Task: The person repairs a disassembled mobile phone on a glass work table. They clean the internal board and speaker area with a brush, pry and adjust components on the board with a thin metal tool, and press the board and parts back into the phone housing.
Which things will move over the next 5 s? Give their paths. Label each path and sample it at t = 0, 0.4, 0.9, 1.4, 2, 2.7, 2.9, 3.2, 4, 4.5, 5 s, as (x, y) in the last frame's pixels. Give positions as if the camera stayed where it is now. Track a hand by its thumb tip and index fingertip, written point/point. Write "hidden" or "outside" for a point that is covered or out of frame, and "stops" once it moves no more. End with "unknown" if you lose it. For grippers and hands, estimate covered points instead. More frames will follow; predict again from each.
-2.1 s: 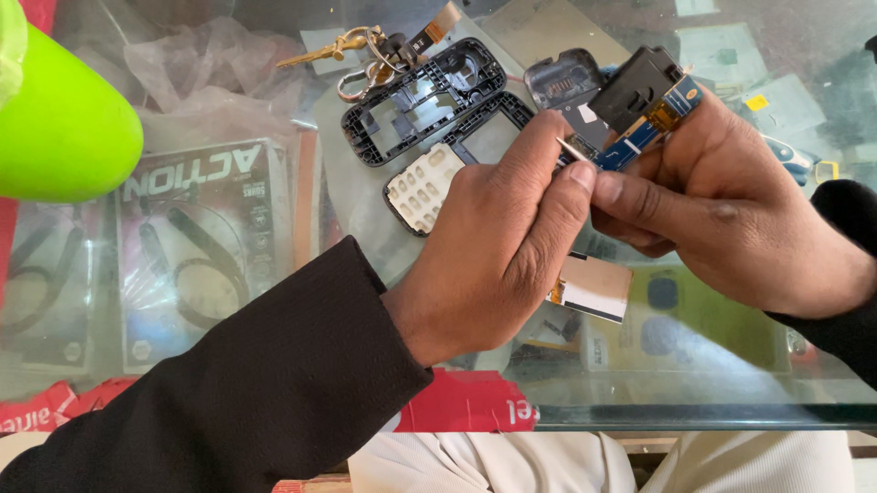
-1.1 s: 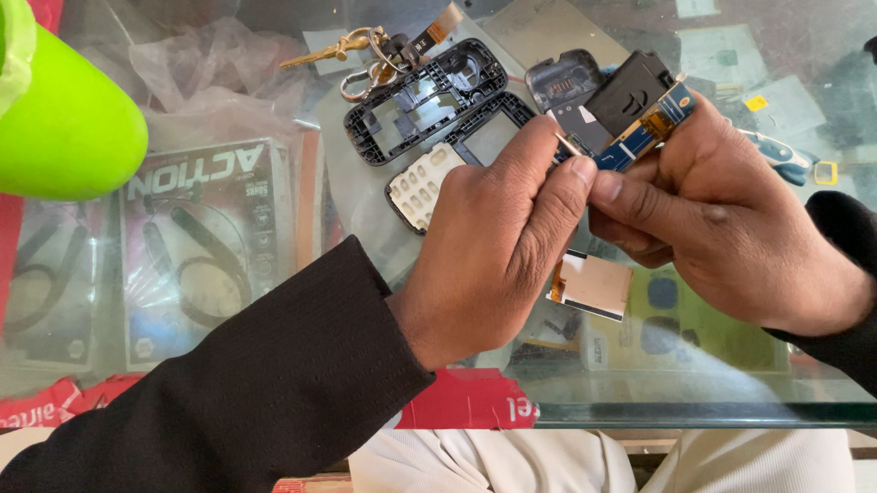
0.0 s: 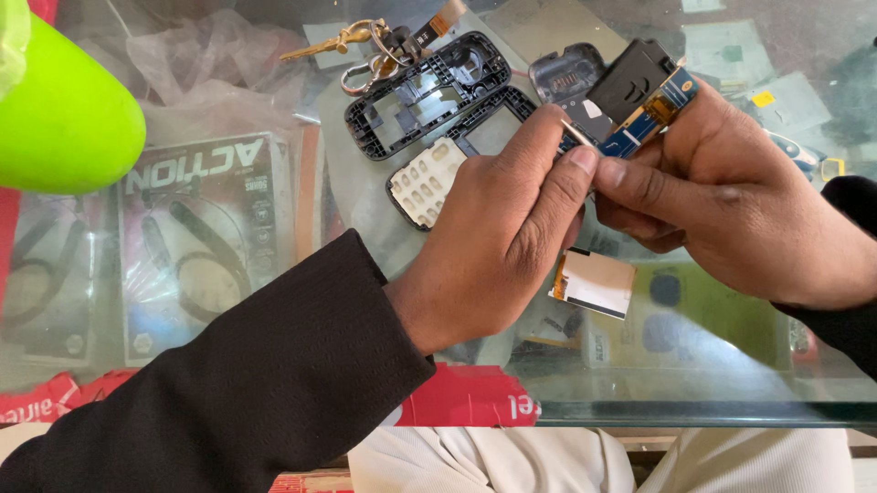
right hand: (603, 170)/(627, 198) (608, 170)/(627, 196) (621, 166)/(620, 174) (624, 170)/(645, 181) (608, 166)/(619, 188) (621, 175)/(641, 200) (623, 174)/(626, 181) (621, 167)/(622, 178) (621, 166)/(625, 179) (615, 174)/(637, 194) (622, 171)/(627, 178)

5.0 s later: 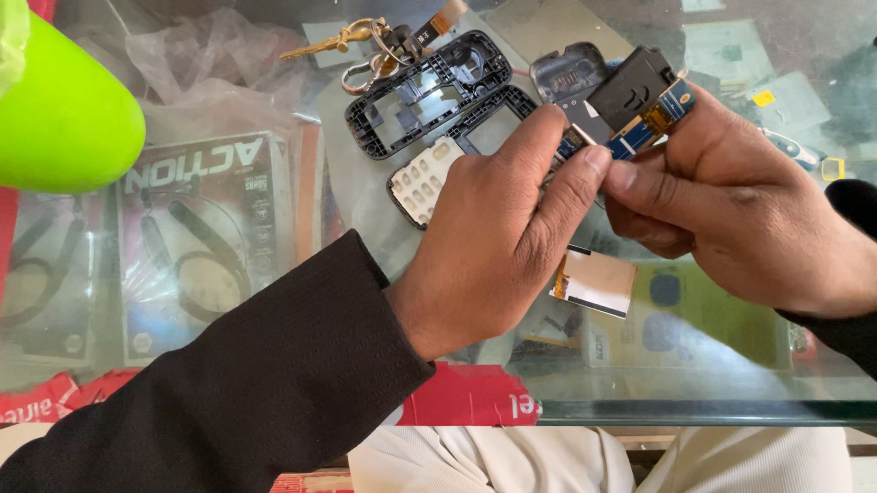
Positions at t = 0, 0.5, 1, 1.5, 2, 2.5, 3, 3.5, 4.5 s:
blue phone circuit board with black speaker: (614, 145) (609, 147) (611, 144) (609, 143) (610, 148) (611, 145) (611, 147) (611, 154) (595, 135)
right hand: (624, 170)/(628, 177) (621, 174)/(635, 178) (624, 172)/(617, 174) (630, 166)/(663, 182) (640, 198)/(654, 204) (640, 172)/(682, 191) (640, 174)/(669, 195) (629, 177)/(659, 193) (617, 162)/(600, 139)

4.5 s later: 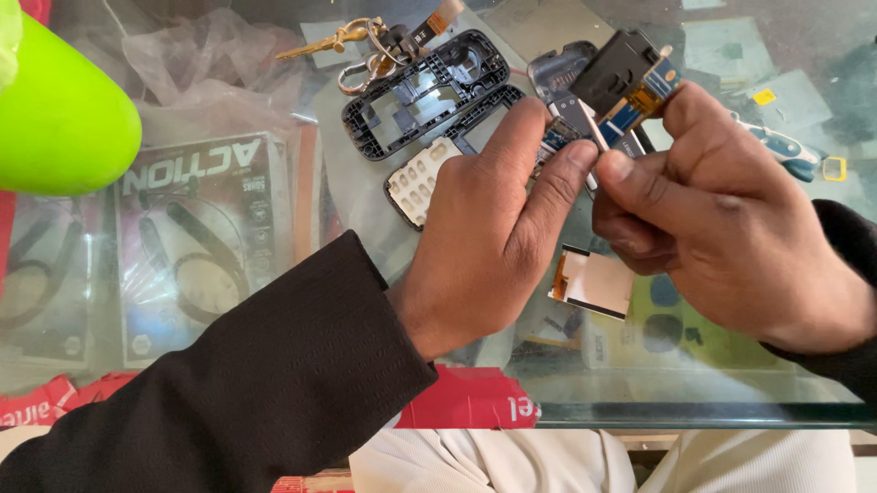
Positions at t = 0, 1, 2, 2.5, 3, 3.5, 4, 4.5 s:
thin metal tweezers: (599, 137) (582, 140) (574, 141) (574, 142) (573, 146) (574, 141) stops
left hand: (580, 154)/(558, 157) (583, 156)/(598, 111) (578, 150)/(552, 182) (578, 164)/(568, 150) (586, 165)/(577, 145) (585, 161)/(567, 168) (590, 156)/(577, 164) (596, 156)/(589, 150)
right hand: (615, 162)/(597, 139) (615, 175)/(578, 105) (602, 173)/(574, 168) (605, 178)/(609, 167) (602, 184)/(589, 157) (606, 176)/(587, 164) (613, 174)/(582, 155) (613, 174)/(599, 168)

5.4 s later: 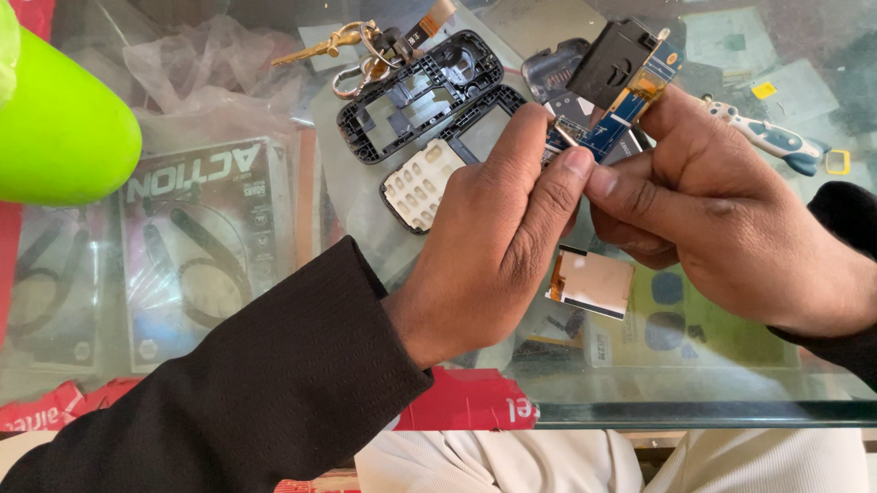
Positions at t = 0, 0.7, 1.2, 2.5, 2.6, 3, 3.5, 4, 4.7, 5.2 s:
blue phone circuit board with black speaker: (589, 142) (594, 143) (589, 146) (589, 150) (589, 150) (565, 120) (540, 106) (524, 97) stops
thin metal tweezers: (571, 141) (573, 136) (569, 144) (564, 144) (564, 142) (593, 134) (614, 131) (604, 146) (601, 156) (692, 196)
left hand: (576, 166)/(566, 157) (578, 160)/(561, 170) (580, 167)/(568, 149) (575, 162)/(550, 189) (575, 159)/(551, 186) (566, 143)/(556, 139) (548, 139)/(548, 117) (538, 124)/(541, 121) (536, 129)/(539, 118) (537, 130)/(540, 108)
right hand: (606, 179)/(579, 142) (606, 174)/(579, 151) (606, 180)/(586, 155) (597, 180)/(568, 154) (600, 178)/(572, 158) (608, 157)/(605, 138) (620, 150)/(632, 122) (627, 150)/(625, 130) (622, 176)/(585, 124) (616, 195)/(617, 165)

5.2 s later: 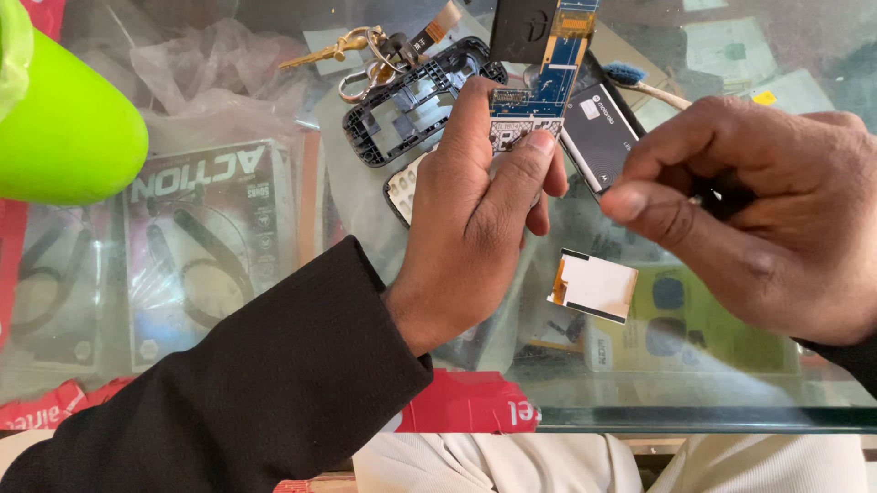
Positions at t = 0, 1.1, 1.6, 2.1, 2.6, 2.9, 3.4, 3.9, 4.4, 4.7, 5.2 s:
blue phone circuit board with black speaker: (533, 107) (539, 111) (564, 130) (567, 136) (564, 138) (544, 123) (547, 120) (548, 121) stops
thin metal tweezers: (695, 201) hidden (617, 140) (621, 139) (618, 145) (593, 168) (597, 188) hidden hidden hidden hidden
left hand: (543, 135)/(545, 114) (547, 140)/(552, 123) (572, 156)/(558, 153) (575, 163)/(564, 163) (575, 161)/(558, 163) (558, 145)/(555, 139) (559, 145)/(560, 133) (560, 143)/(561, 140) (557, 143)/(561, 137) (561, 142)/(561, 139) (567, 148)/(562, 137)
right hand: (619, 200)/(621, 171) (602, 253)/(626, 216) (632, 144)/(643, 90) (623, 157)/(671, 129) (622, 152)/(677, 129) (609, 174)/(606, 140) (618, 180)/(614, 164) (597, 328)/(565, 285) (586, 324)/(557, 294) (598, 256)/(568, 235) (590, 234)/(608, 197)

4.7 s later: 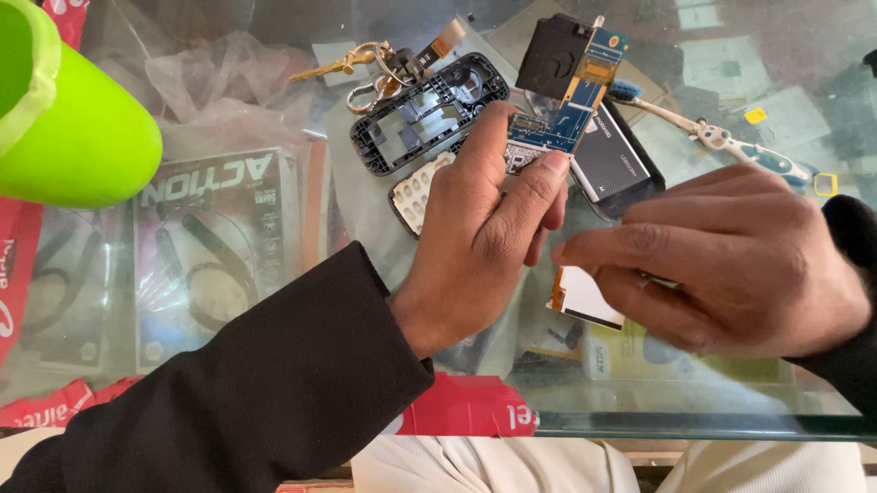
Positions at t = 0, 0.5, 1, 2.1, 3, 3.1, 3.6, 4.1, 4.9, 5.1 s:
blue phone circuit board with black speaker: (548, 134) (552, 136) (557, 142) (554, 135) (598, 146) (596, 145) (593, 126) (582, 139) (575, 153) (576, 167)
thin metal tweezers: hidden hidden (781, 119) hidden (789, 170) (790, 170) (793, 159) (797, 168) (754, 174) (740, 195)
left hand: (558, 155)/(558, 152) (564, 161)/(559, 150) (571, 166)/(566, 169) (592, 224)/(568, 133) (598, 230)/(581, 126) (592, 225)/(586, 127) (593, 210)/(585, 111) (580, 183)/(584, 136) (568, 171)/(585, 146) (564, 156)/(593, 157)
right hand: (594, 263)/(565, 243) (586, 242)/(603, 207) (771, 156)/(740, 113) (776, 94)/(685, 116) (640, 147)/(635, 156) (638, 145)/(635, 156) (639, 143)/(632, 135) (634, 159)/(624, 150) (688, 157)/(684, 129) (664, 179)/(673, 159)

